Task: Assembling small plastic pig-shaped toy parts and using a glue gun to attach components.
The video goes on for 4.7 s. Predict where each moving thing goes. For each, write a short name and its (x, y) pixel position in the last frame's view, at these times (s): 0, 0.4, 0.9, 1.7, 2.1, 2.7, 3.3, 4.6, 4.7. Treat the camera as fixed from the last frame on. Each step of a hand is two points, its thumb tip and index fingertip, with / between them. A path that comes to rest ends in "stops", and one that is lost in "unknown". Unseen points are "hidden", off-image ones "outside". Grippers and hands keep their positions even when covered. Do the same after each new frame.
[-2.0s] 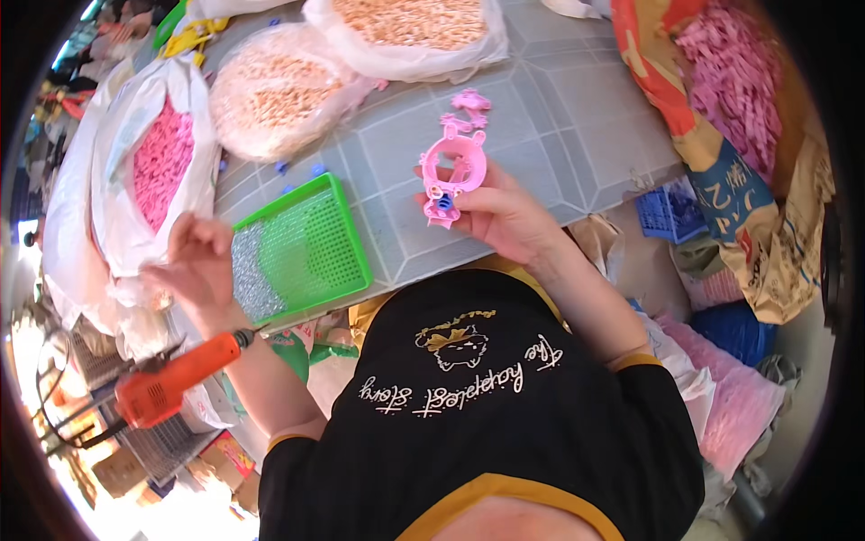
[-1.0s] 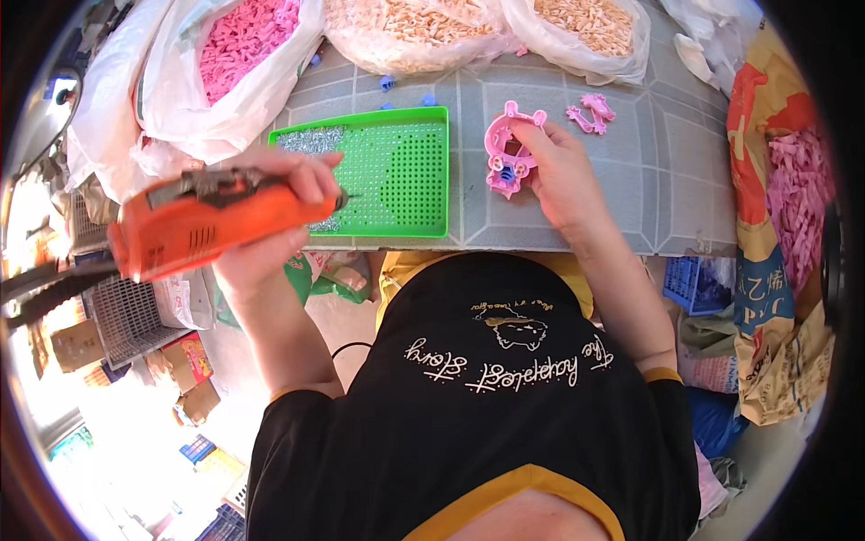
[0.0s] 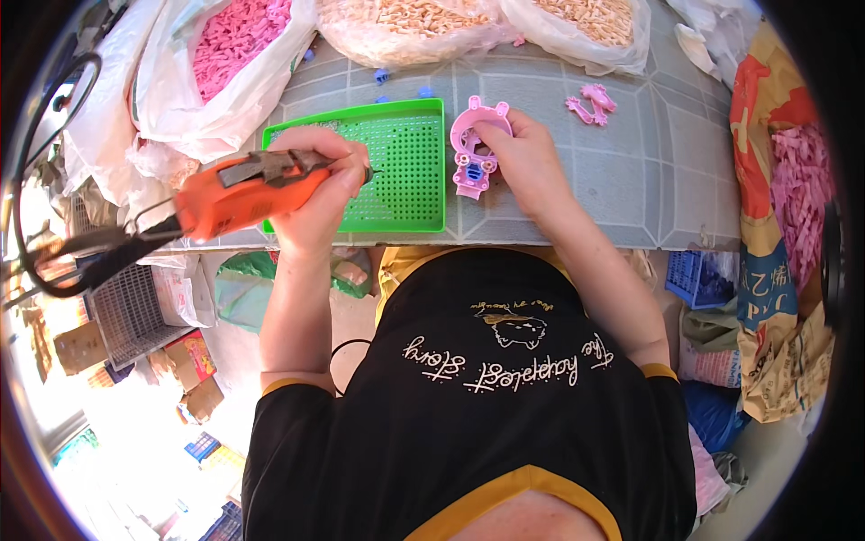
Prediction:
orange electric screwdriver: (257, 191) (287, 194) (348, 160) (266, 136) (272, 137) (382, 171) (395, 154) (184, 190) (187, 192)
pink pig-shaped toy shell: (477, 147) (470, 148) (472, 144) (476, 147) (477, 148) (470, 148) (470, 141) (625, 296) (622, 293)
left hand: (353, 171)/(335, 145) (418, 181)/(415, 128) (472, 165)/(453, 142) (354, 122)/(341, 87) (358, 123)/(346, 88) (482, 175)/(475, 131) (485, 158)/(475, 117) (272, 186)/(273, 172) (270, 171)/(271, 159)
right hand: (476, 124)/(467, 122) (473, 126)/(464, 126) (473, 124)/(464, 123) (476, 124)/(465, 122) (479, 122)/(467, 120) (477, 122)/(464, 120) (478, 119)/(467, 113) (613, 292)/(602, 281) (611, 289)/(602, 277)

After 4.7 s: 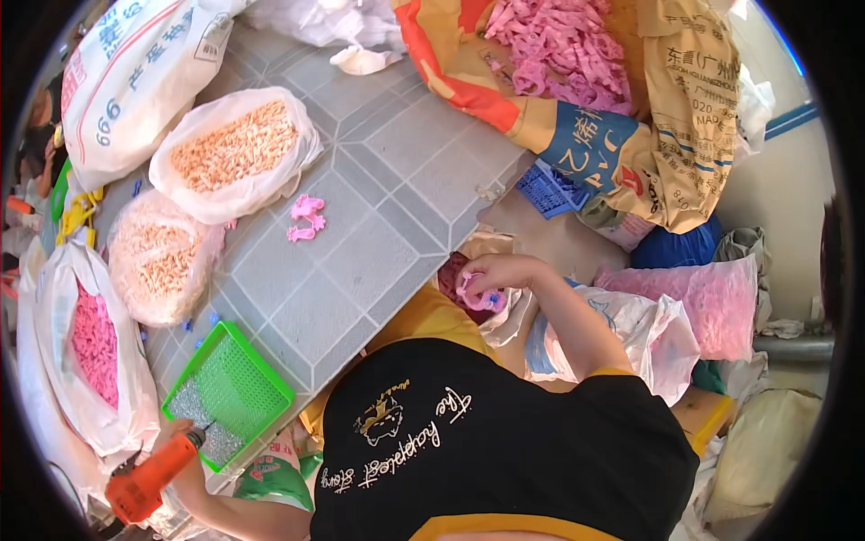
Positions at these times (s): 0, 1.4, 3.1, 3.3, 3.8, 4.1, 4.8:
orange electric screwdriver: (153, 475) (212, 508) stops
pink pig-shaped toy shell: hidden (492, 90) (330, 231) (328, 229) (331, 230) (349, 209) (330, 231)
small blue plastic insert: hidden hidden (304, 264) (330, 257) (338, 253) (350, 231) (339, 253)
left hand: (188, 427)/(182, 419) (170, 325)/(173, 322) (295, 264)/(298, 248) (320, 259)/(317, 244) (324, 251)/(308, 241) (279, 224)/(275, 213) (252, 237)/(247, 241)
right hand: (468, 300)/(457, 297) (495, 70)/(488, 43) (349, 233)/(325, 215) (346, 241)/(328, 221) (343, 252)/(332, 229) (367, 217)/(354, 203) (349, 237)/(335, 222)

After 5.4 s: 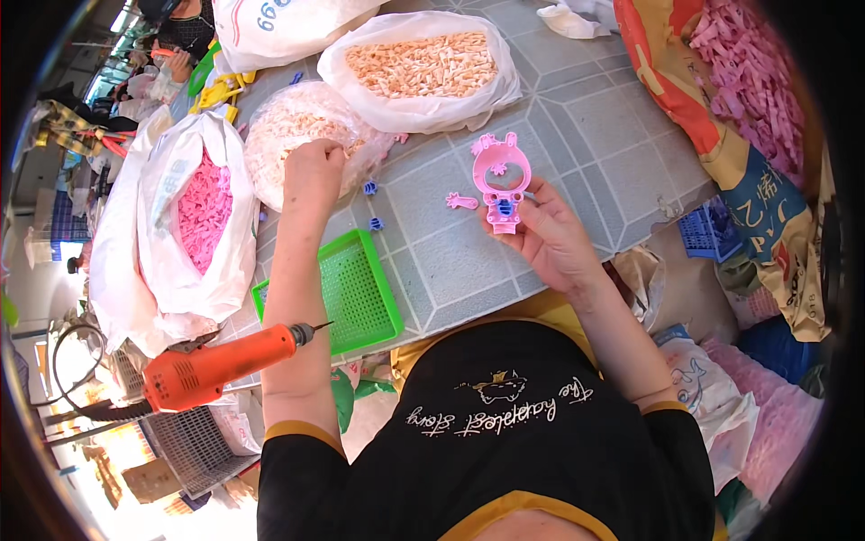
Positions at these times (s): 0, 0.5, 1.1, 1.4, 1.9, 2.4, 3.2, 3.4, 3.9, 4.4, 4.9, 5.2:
pink pig-shaped toy shell: (501, 183) (502, 184) (494, 189) (493, 190) (496, 190) (498, 186) (498, 183) (498, 185) (514, 171) (529, 162) (522, 161) (539, 156)
small blue plastic insert: (504, 207) (506, 208) (500, 210) (499, 210) (501, 210) (500, 209) (501, 208) (499, 210) (515, 197) (528, 185) (523, 185) (535, 180)
small beige plastic peg: hidden hidden (488, 198) (489, 200) (491, 204) (491, 199) (492, 199) (493, 201) (504, 188) (517, 174) (510, 175) (523, 167)
left hand: (338, 152)/(337, 148) (334, 146)/(333, 142) (468, 213)/(483, 197) (466, 216)/(486, 201) (477, 212)/(489, 191) (478, 206)/(485, 190) (479, 207)/(484, 187) (479, 206)/(486, 190) (449, 178)/(454, 156) (461, 205)/(460, 191) (451, 200)/(445, 192) (444, 163)/(438, 154)
right hand: (522, 199)/(509, 177) (524, 198)/(507, 177) (521, 196)/(501, 181) (520, 196)/(500, 181) (523, 197)/(503, 180) (516, 204)/(503, 180) (515, 209)/(507, 181) (513, 211)/(506, 183) (529, 197)/(517, 175) (551, 180)/(537, 161) (548, 177)/(526, 160) (557, 176)/(540, 157)

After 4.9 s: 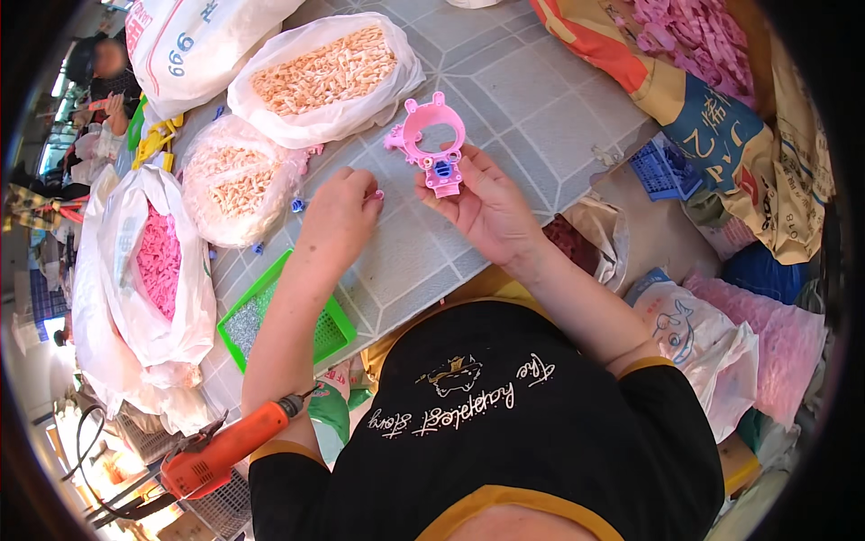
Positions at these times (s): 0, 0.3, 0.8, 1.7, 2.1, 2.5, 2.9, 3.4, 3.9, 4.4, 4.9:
pink pig-shaped toy shell: (437, 145) (453, 136) (426, 158) (421, 158) (420, 173) (433, 188) (425, 184) (427, 194) (442, 197) (438, 272) (422, 289)
small blue plastic insert: (442, 169) (453, 161) (434, 184) (431, 182) (429, 188) (431, 195) (427, 196) (436, 206) (446, 215) hidden hidden
small pink plastic limb piece: (377, 196) (367, 198) (367, 198) (367, 198) (367, 198) (367, 198) (367, 198) (367, 198) (367, 196) (413, 210) (416, 241)
small beige plastic peg: (427, 162) (438, 151) (419, 178) (415, 178) hidden hidden hidden hidden (432, 216) hidden hidden
small beige plastic peg: hidden hidden hidden (352, 97) (414, 164) (434, 178) (430, 177) (445, 194) (460, 211) hidden hidden
left hand: (376, 200)/(370, 193) (361, 166)/(354, 158) (325, 96)/(328, 92) (349, 97)/(353, 89) (395, 171)/(400, 154) (412, 189)/(425, 175) (384, 178)/(412, 155) (314, 212)/(318, 200) (364, 201)/(354, 189) (391, 218)/(394, 199) (403, 250)/(405, 235)
right hand: (465, 156)/(442, 143) (474, 152)/(456, 137) (453, 166)/(433, 157) (452, 163)/(428, 153) (453, 167)/(419, 164) (455, 166)/(419, 176) (447, 173)/(419, 171) (421, 213)/(424, 196) (437, 228)/(439, 193) (451, 255)/(450, 240) (445, 282)/(439, 260)

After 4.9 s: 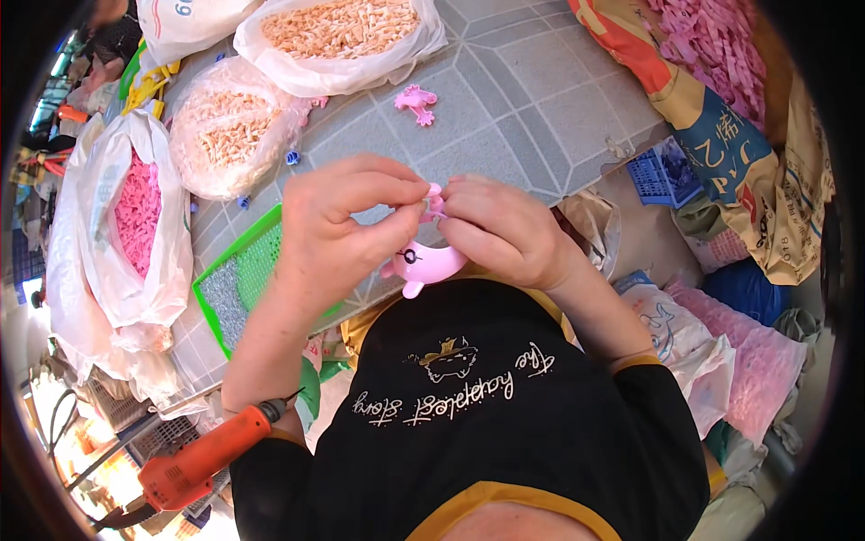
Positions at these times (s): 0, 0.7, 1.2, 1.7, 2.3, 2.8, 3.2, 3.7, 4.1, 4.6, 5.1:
pink pig-shaped toy shell: (427, 254) (479, 171) (461, 168) (456, 174) (466, 153) (465, 168) (493, 136) (486, 141) (476, 165) (442, 221) (446, 220)
small blue plastic insert: hidden (489, 197) (478, 186) (478, 178) (479, 171) (480, 179) (486, 171) (493, 160) (490, 180) hidden hidden
small pink plastic limb piece: (414, 97) (414, 97) (393, 114) hidden hidden hidden (315, 189) (315, 189) (332, 180) (453, 187) (457, 187)
left hand: (411, 210)/(417, 193) (408, 122)/(428, 102) (375, 132)/(377, 116) (375, 143)/(374, 131) (383, 124)/(381, 96) (376, 123)/(374, 112) (421, 197)/(406, 164) (280, 115)/(276, 94) (328, 181)/(322, 175) (429, 191)/(447, 163) (430, 205)/(442, 185)
right hand: (451, 250)/(450, 224) (492, 200)/(487, 148) (488, 189)/(480, 148) (476, 191)/(470, 162) (489, 174)/(486, 140) (491, 182)/(483, 148) (505, 153)/(503, 122) (505, 161)/(500, 133) (500, 186)/(496, 150) (471, 230)/(453, 212) (470, 232)/(452, 211)

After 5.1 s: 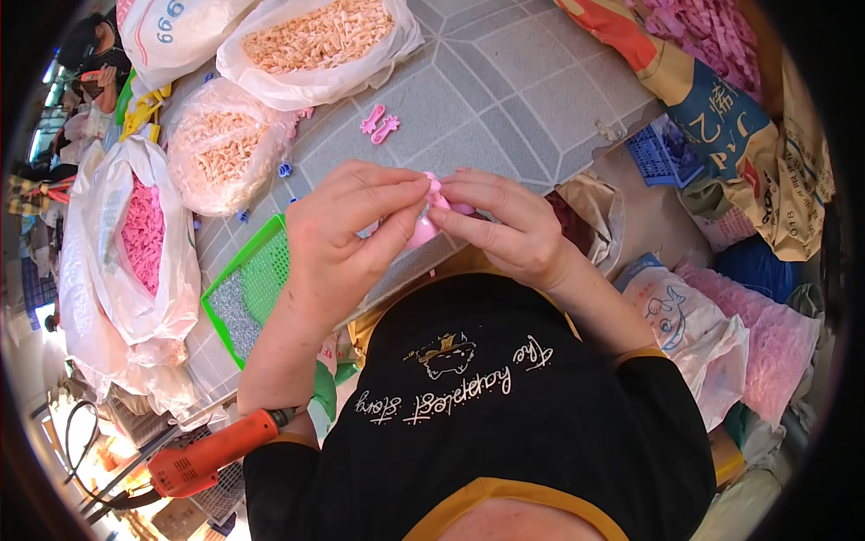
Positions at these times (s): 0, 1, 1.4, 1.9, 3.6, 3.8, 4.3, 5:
orange electric screwdriver: (214, 452) (214, 452) (161, 421) (155, 384) (217, 378) (229, 368) (166, 332) (172, 326)
pink pig-shaped toy shell: (430, 219) (411, 183) (374, 203) (346, 215) (343, 237) (342, 231) (340, 237) (338, 229)
small blue plastic insert: hidden (411, 215) (373, 235) (355, 240) (352, 260) (352, 260) (350, 259) (350, 250)
small beige plastic peg: hidden hidden hidden (342, 234) (339, 257) (338, 256) (336, 254) (335, 248)
small beige plastic peg: hidden hidden hidden (363, 228) (361, 246) (357, 246) (358, 246) (356, 236)
left hand: (411, 207)/(419, 186) (208, 205)/(216, 175) (173, 440)/(155, 368) (202, 364)/(168, 324) (280, 317)/(247, 309) (283, 298)/(263, 284) (216, 283)/(194, 266) (221, 269)/(198, 266)
right hand: (456, 229)/(434, 210) (421, 207)/(394, 166) (372, 218)/(346, 185) (331, 197)/(329, 199) (331, 219)/(327, 222) (329, 218)/(327, 221) (324, 216)/(322, 221) (322, 208)/(319, 209)

